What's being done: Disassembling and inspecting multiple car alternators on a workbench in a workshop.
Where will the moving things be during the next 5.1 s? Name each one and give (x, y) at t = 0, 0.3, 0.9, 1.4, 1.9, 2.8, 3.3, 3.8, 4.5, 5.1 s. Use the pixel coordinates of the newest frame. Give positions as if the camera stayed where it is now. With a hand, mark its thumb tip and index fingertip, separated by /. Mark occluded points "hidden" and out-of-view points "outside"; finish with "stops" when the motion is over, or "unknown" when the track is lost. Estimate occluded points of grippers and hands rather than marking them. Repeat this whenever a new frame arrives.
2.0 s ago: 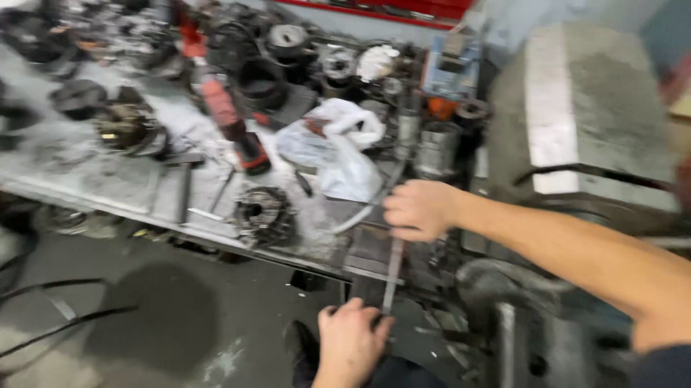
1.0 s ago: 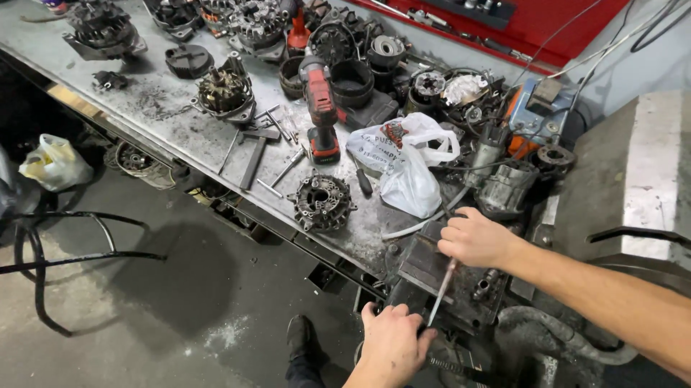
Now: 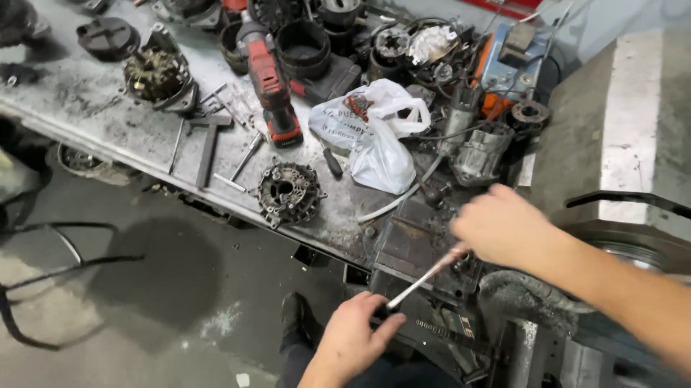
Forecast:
long screwdriver with red-brown handle: (437, 267) (445, 306) outside outside (398, 357) (399, 368) (395, 354) (389, 349) (389, 351) (354, 331)
steel vise handle: hidden (361, 364) (372, 353) (344, 381) stops
left hand: (399, 321)/(389, 313) (369, 310)/(365, 299) outside/(393, 368) (278, 345)/(285, 344) (296, 331)/(307, 322) (297, 328)/(304, 323) (296, 324)/(301, 321) (343, 356)/(358, 362) (381, 352)/(384, 378) (345, 341)/(356, 365)
right hand: (463, 257)/(477, 242) (478, 358)/(483, 326) outside outside outside/(398, 380) outside outside (390, 374)/(379, 366) (385, 379)/outside (343, 376)/(327, 381)

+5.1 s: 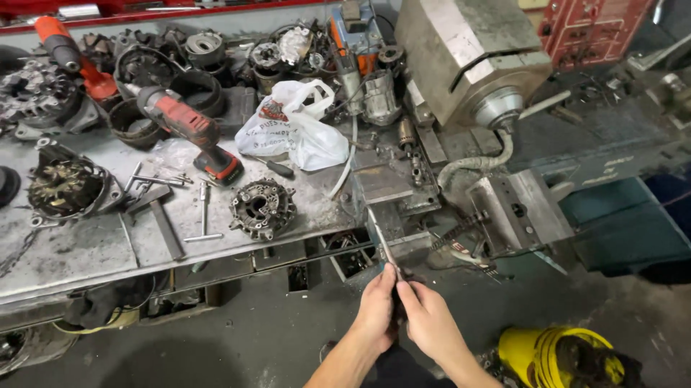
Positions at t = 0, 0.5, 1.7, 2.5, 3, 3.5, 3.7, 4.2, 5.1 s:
long screwdriver with red-brown handle: (389, 255) (393, 259) (397, 258) (401, 269) (318, 315) (308, 228) (306, 236) (302, 236) (318, 237)
left hand: (387, 267)/(406, 278) (391, 267)/(403, 283) (388, 261)/(407, 269) (400, 276)/(405, 286) (317, 317)/(320, 316) (319, 236)/(306, 244) (318, 235)/(305, 245) (317, 234)/(301, 238) (335, 227)/(325, 231)
right hand: (404, 288)/(395, 304) (404, 288)/(393, 303) (410, 276)/(397, 300) (415, 279)/(403, 308) (413, 307)/(401, 312) (442, 282)/(441, 275) (423, 248)/(419, 250) (423, 247)/(417, 251) (446, 257)/(439, 252)

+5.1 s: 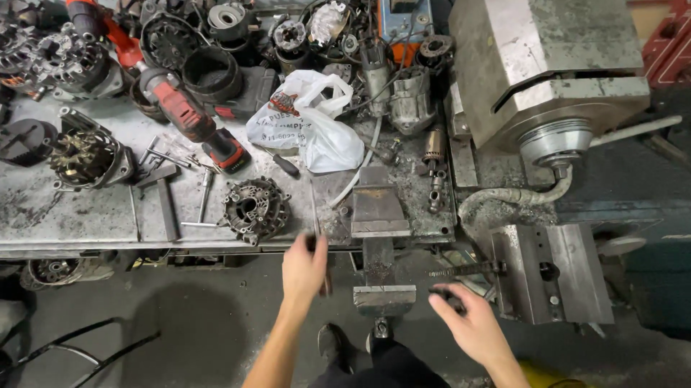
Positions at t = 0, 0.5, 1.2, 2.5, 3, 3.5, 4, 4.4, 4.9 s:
long screwdriver with red-brown handle: (318, 235) (308, 252) (326, 190) (323, 209) stops
left hand: (323, 239)/(316, 239) (316, 257)/(309, 257) (335, 193)/(314, 199) (373, 330)/(358, 294) outside/(280, 382) (322, 184)/(324, 179) (342, 168)/(340, 148) (318, 181)/(317, 152) (225, 353)/(231, 335)
right hand: (434, 303)/(431, 292) (424, 310)/(422, 288) (451, 320)/(448, 308) (410, 319)/(405, 289) outside unknown

